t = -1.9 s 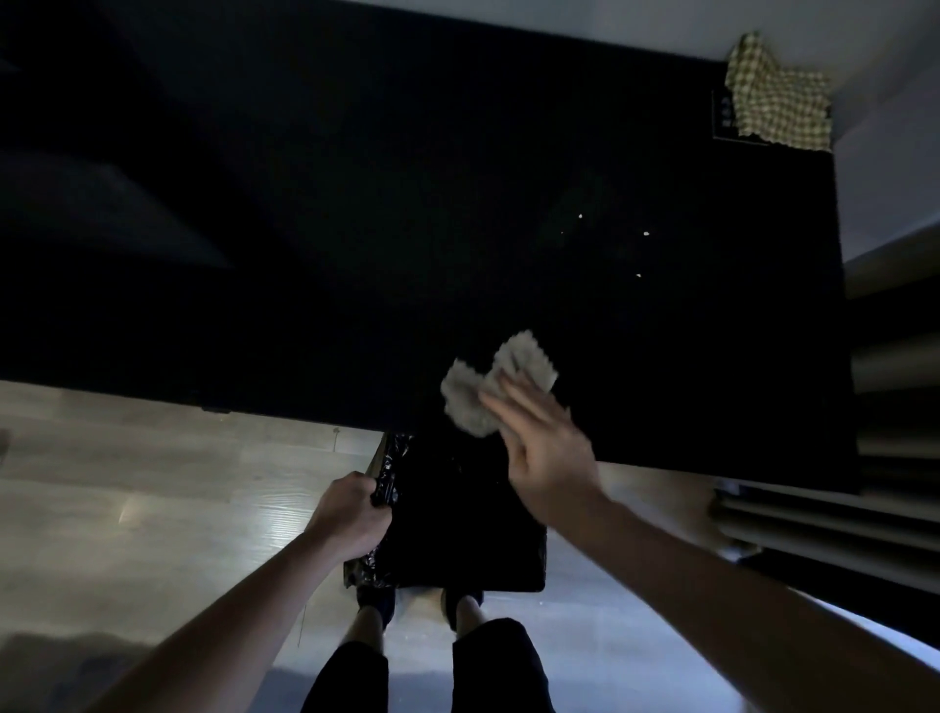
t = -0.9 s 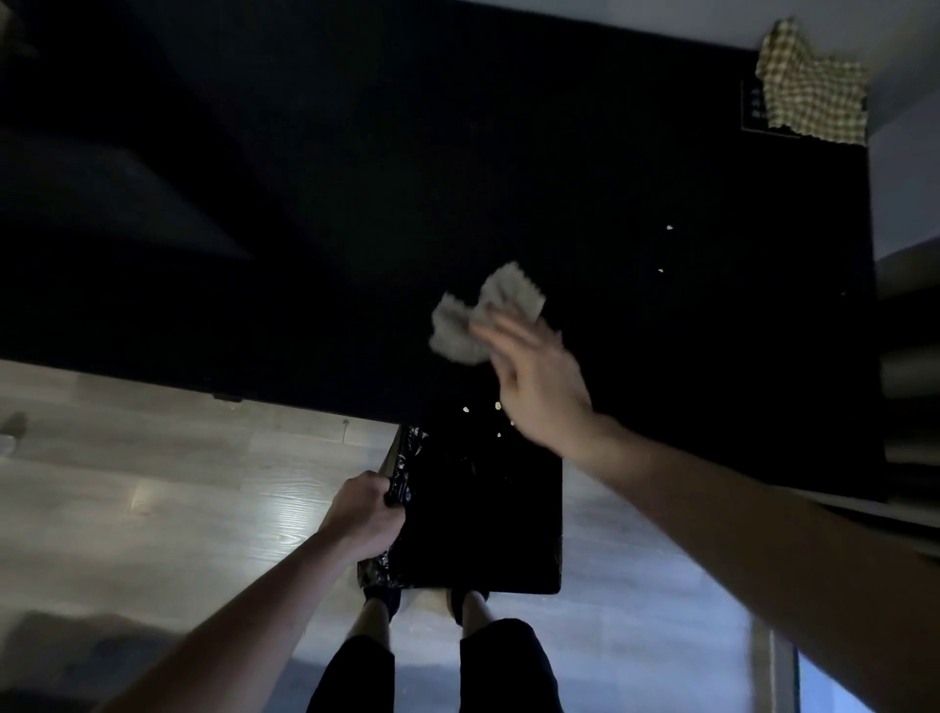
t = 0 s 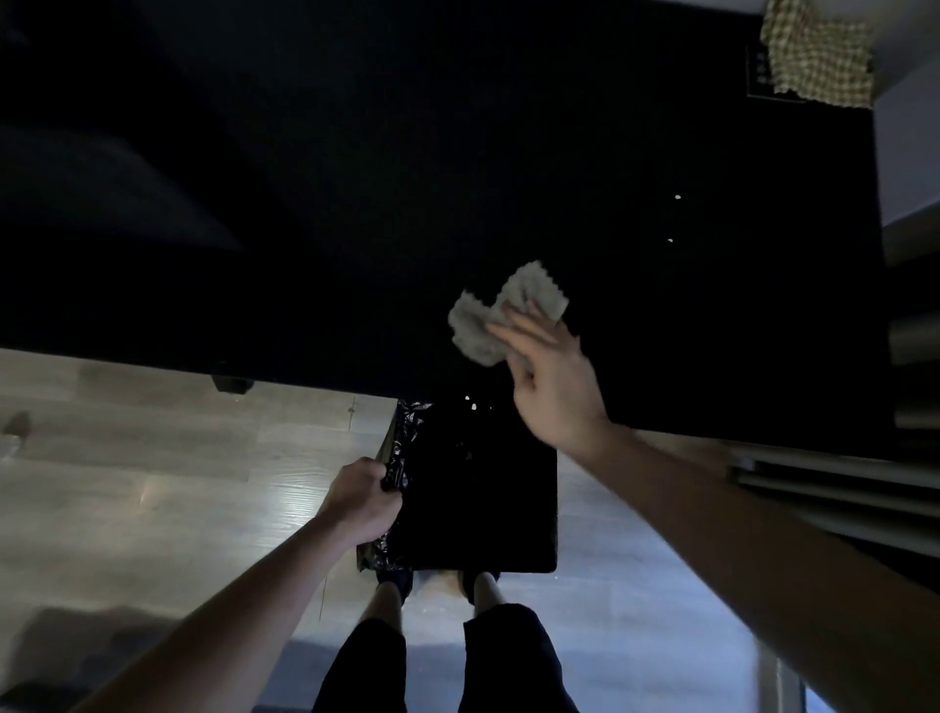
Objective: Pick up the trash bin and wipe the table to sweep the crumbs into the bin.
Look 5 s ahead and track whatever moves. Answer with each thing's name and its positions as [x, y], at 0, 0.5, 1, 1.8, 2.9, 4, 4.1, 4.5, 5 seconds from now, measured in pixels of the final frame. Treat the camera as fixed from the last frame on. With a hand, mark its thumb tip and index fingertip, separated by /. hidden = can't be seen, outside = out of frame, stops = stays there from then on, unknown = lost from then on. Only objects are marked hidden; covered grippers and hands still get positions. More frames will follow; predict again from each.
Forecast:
black trash bin with liner: [467, 485] [465, 489] [494, 482] [540, 479] [557, 490] [568, 493] [568, 494] [547, 496] [394, 553]
gray rag: [505, 313] [500, 410] [581, 334] [712, 162] [845, 282] [862, 187] [845, 181] [692, 328] [426, 532]
left hand: [391, 498]/[383, 506] [393, 492]/[381, 500] [416, 486]/[407, 492] [467, 471]/[462, 478] [478, 486]/[474, 489] [491, 478]/[485, 484] [492, 476]/[483, 483] [473, 489]/[459, 494] [318, 564]/[313, 567]
right hand: [519, 360]/[491, 325] [532, 435]/[495, 399] [585, 377]/[565, 339] [713, 184]/[712, 157] [846, 308]/[833, 284] [859, 220]/[864, 195] [843, 218]/[859, 186] [702, 370]/[681, 332] [448, 568]/[420, 515]

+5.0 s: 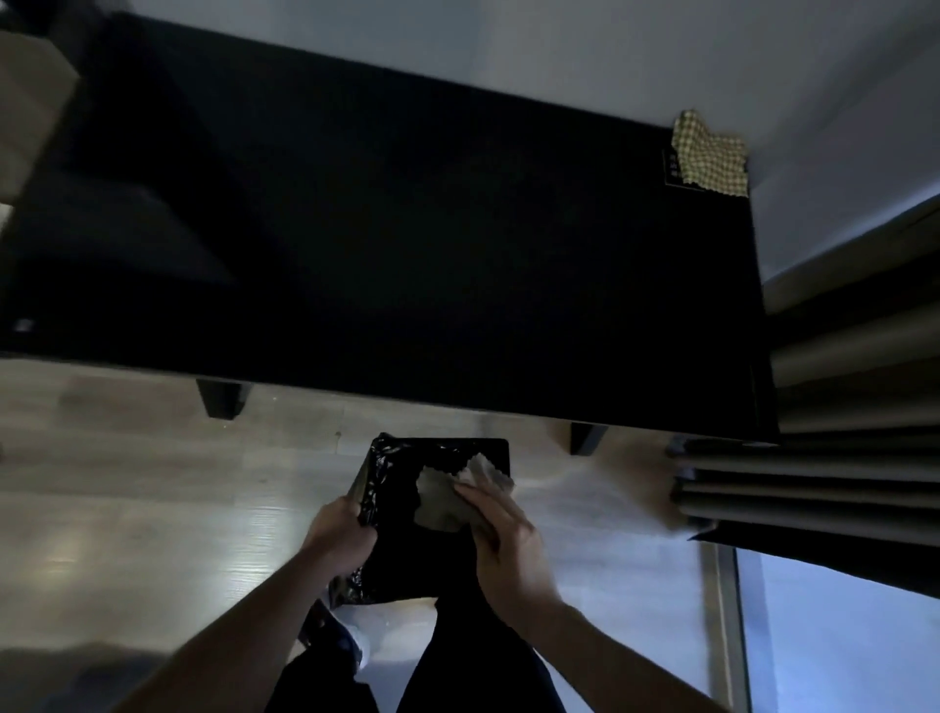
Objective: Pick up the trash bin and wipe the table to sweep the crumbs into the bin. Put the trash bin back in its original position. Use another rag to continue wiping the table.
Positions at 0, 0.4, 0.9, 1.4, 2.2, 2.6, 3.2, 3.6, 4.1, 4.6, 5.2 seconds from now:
black trash bin with liner: [420, 526] [151, 571] outside outside [36, 269] [128, 285] [147, 292] [52, 245] stops
gray rag: [458, 494] [285, 497] [97, 392] outside [140, 189] [204, 159] [209, 161] [170, 179] [77, 196] [276, 313] [480, 285]
left hand: [360, 537]/[355, 539] [37, 618]/[23, 636] outside outside outside [76, 284]/[77, 290] [111, 296]/[104, 295] [22, 227]/[33, 223] outside outside/[19, 148] [271, 145]/[304, 131]
right hand: [475, 520]/[455, 480] [256, 547]/[235, 497] [34, 416]/[8, 367] outside [49, 162]/[48, 125] [116, 151]/[110, 114] [120, 157]/[115, 118] [89, 170]/[87, 133] outside [197, 322]/[170, 242] [468, 285]/[469, 216]

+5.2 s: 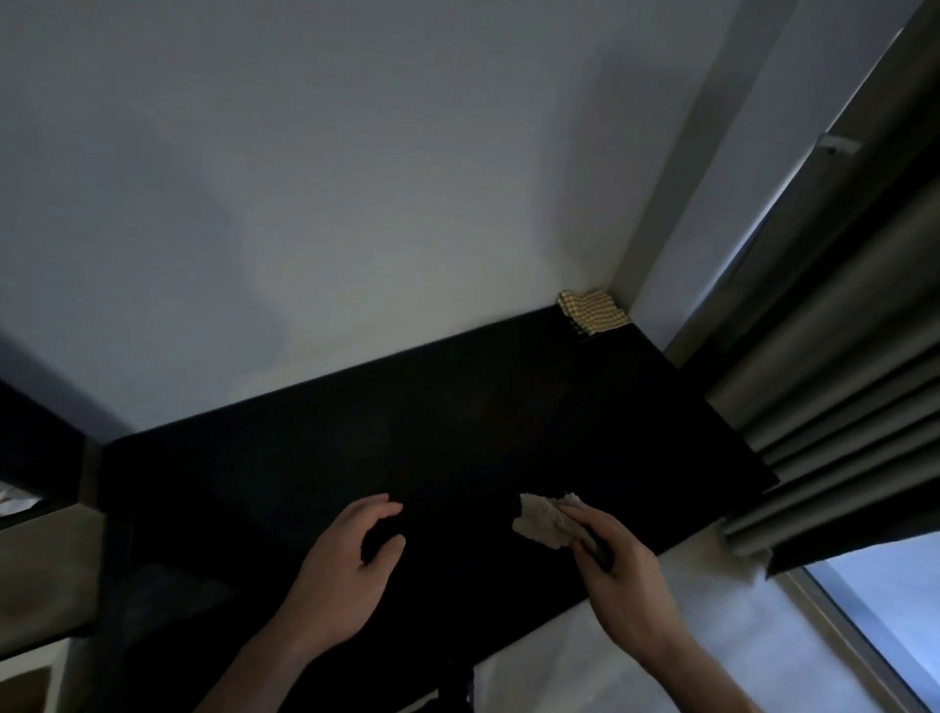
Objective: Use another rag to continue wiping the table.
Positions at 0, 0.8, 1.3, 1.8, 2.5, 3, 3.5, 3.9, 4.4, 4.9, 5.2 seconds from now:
gray rag: [549, 519] [618, 375] [616, 352] [631, 349] [631, 349] [631, 349] hidden hidden hidden hidden hidden
yellow checkered rag: [592, 310] [592, 310] [592, 310] [572, 312] [485, 407] [320, 454] [271, 472] [229, 456] [189, 570] [152, 499] [185, 443]
left hand: [400, 534]/[407, 505] [495, 433]/[481, 426] [521, 463]/[477, 429] [523, 468]/[475, 431] [406, 534]/[398, 493] [200, 652]/[175, 619] [139, 590]/[97, 580] [121, 582]/[86, 566] [106, 589]/[86, 570] stops
right hand: [575, 547]/[558, 506] [642, 368]/[630, 353] [623, 354]/[618, 349] [563, 328]/[563, 316] [495, 411]/[487, 403] [319, 464]/[319, 449] [228, 495]/[253, 455] [194, 480]/[199, 449] [163, 620]/[143, 585] [176, 506]/[162, 486] [165, 471]/[153, 452]

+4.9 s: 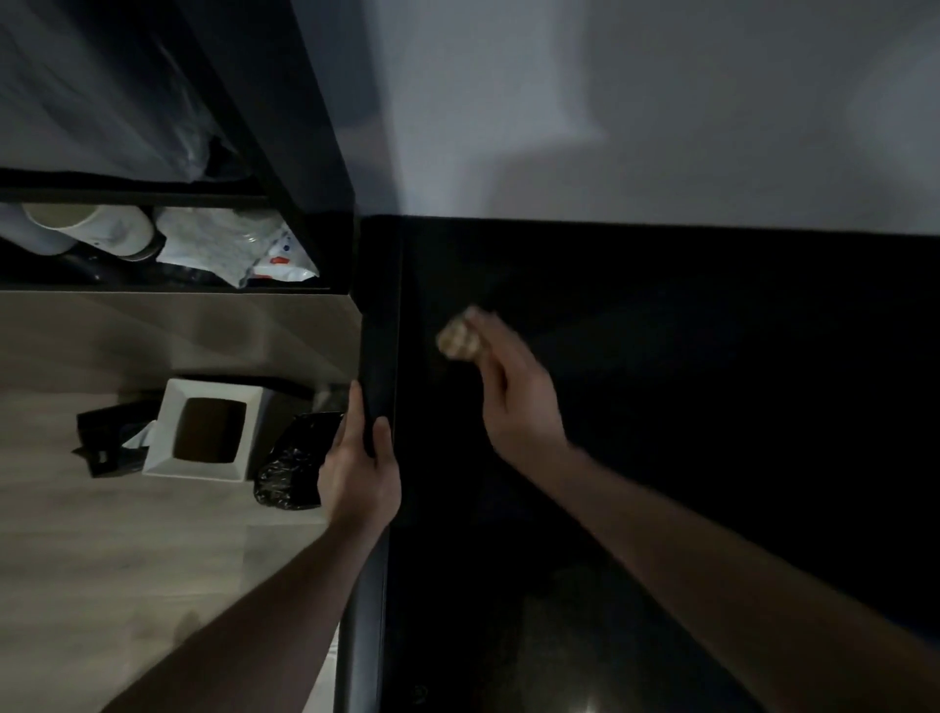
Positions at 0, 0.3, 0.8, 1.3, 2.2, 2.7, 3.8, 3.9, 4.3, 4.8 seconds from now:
yellow checkered rag: [461, 338] [472, 258] [467, 555] [523, 446] [540, 525] [594, 480] [622, 694] outside [639, 384] [627, 629]
left hand: [380, 419]/[351, 381] [378, 421]/[351, 382] [377, 422]/[352, 384] [379, 420]/[354, 381] [381, 421]/[353, 384] [384, 420]/[356, 382] [419, 504]/[395, 453] [442, 526]/[407, 477] [455, 525]/[410, 477] [454, 528]/[413, 477]
right hand: [486, 360]/[472, 322] [440, 286]/[426, 253] [442, 608]/[410, 558] [541, 451]/[527, 406] [513, 564]/[490, 509] [605, 460]/[598, 418] outside/[572, 685] outside/[586, 705] [632, 394]/[625, 353] [624, 671]/[594, 648]

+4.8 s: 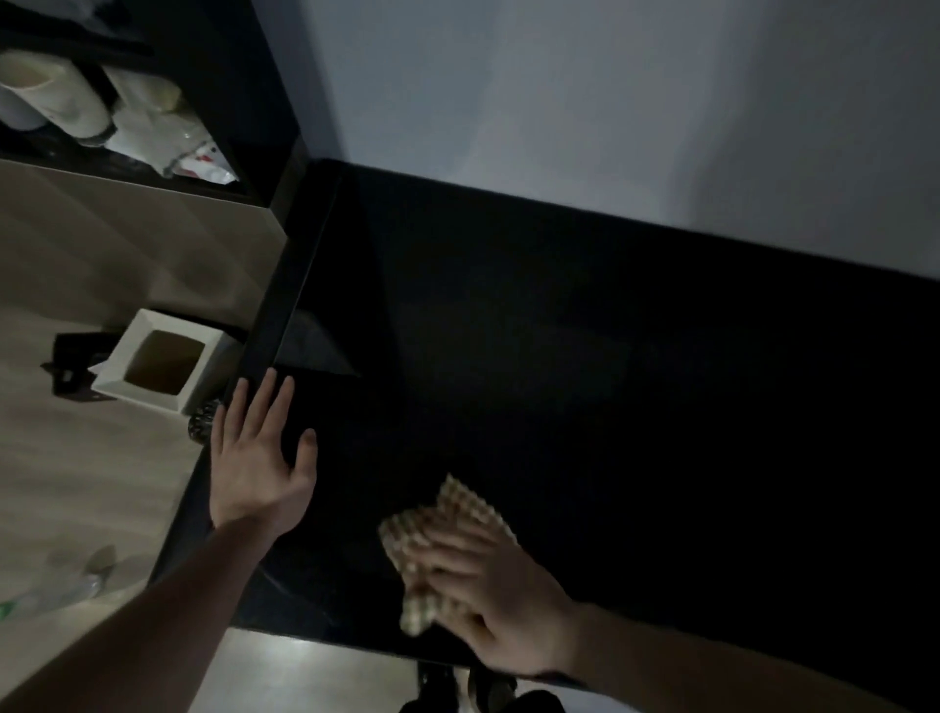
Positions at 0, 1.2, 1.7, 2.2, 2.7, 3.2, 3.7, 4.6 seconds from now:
yellow checkered rag: [442, 548] [563, 338] [562, 653] [676, 263] [655, 388] [694, 572] [744, 280] [727, 384]
left hand: [309, 431]/[285, 378] [432, 442]/[386, 377] [432, 444]/[386, 379] [432, 441]/[386, 378] [434, 441]/[388, 378] [540, 467]/[515, 405] [529, 460]/[487, 404] [520, 465]/[487, 405]
right hand: [436, 598]/[417, 574] [525, 364]/[526, 322] [583, 671]/[549, 638] [670, 279]/[670, 247] [622, 418]/[615, 370] [671, 623]/[663, 560] [731, 298]/[744, 271] [736, 408]/[719, 377]

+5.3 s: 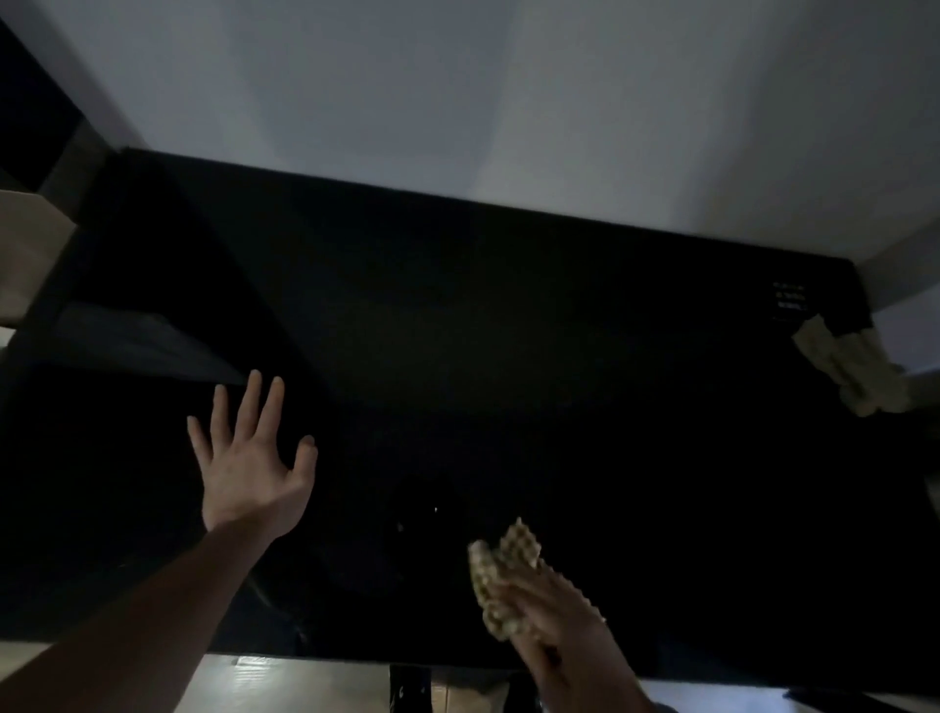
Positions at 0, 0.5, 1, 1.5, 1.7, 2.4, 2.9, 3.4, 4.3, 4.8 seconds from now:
yellow checkered rag: [519, 582] [630, 289] [579, 616] [696, 275] [696, 318] [678, 360] [723, 393] [738, 460] [853, 398] [757, 344]
left hand: [307, 439]/[274, 381] [309, 439]/[277, 382] [311, 436]/[276, 379] [309, 437]/[279, 381] [309, 438]/[273, 381] [312, 438]/[275, 380] [311, 438]/[278, 381] [306, 437]/[273, 382] [600, 441]/[568, 384] [597, 440]/[567, 383]
right hand: [504, 618]/[473, 587] [610, 306]/[612, 281] [583, 651]/[543, 607] [677, 292]/[679, 265] [667, 339]/[664, 309] [698, 390]/[687, 358] [719, 428]/[714, 393] [746, 495]/[739, 453] [843, 428]/[855, 384] [725, 357]/[729, 322]

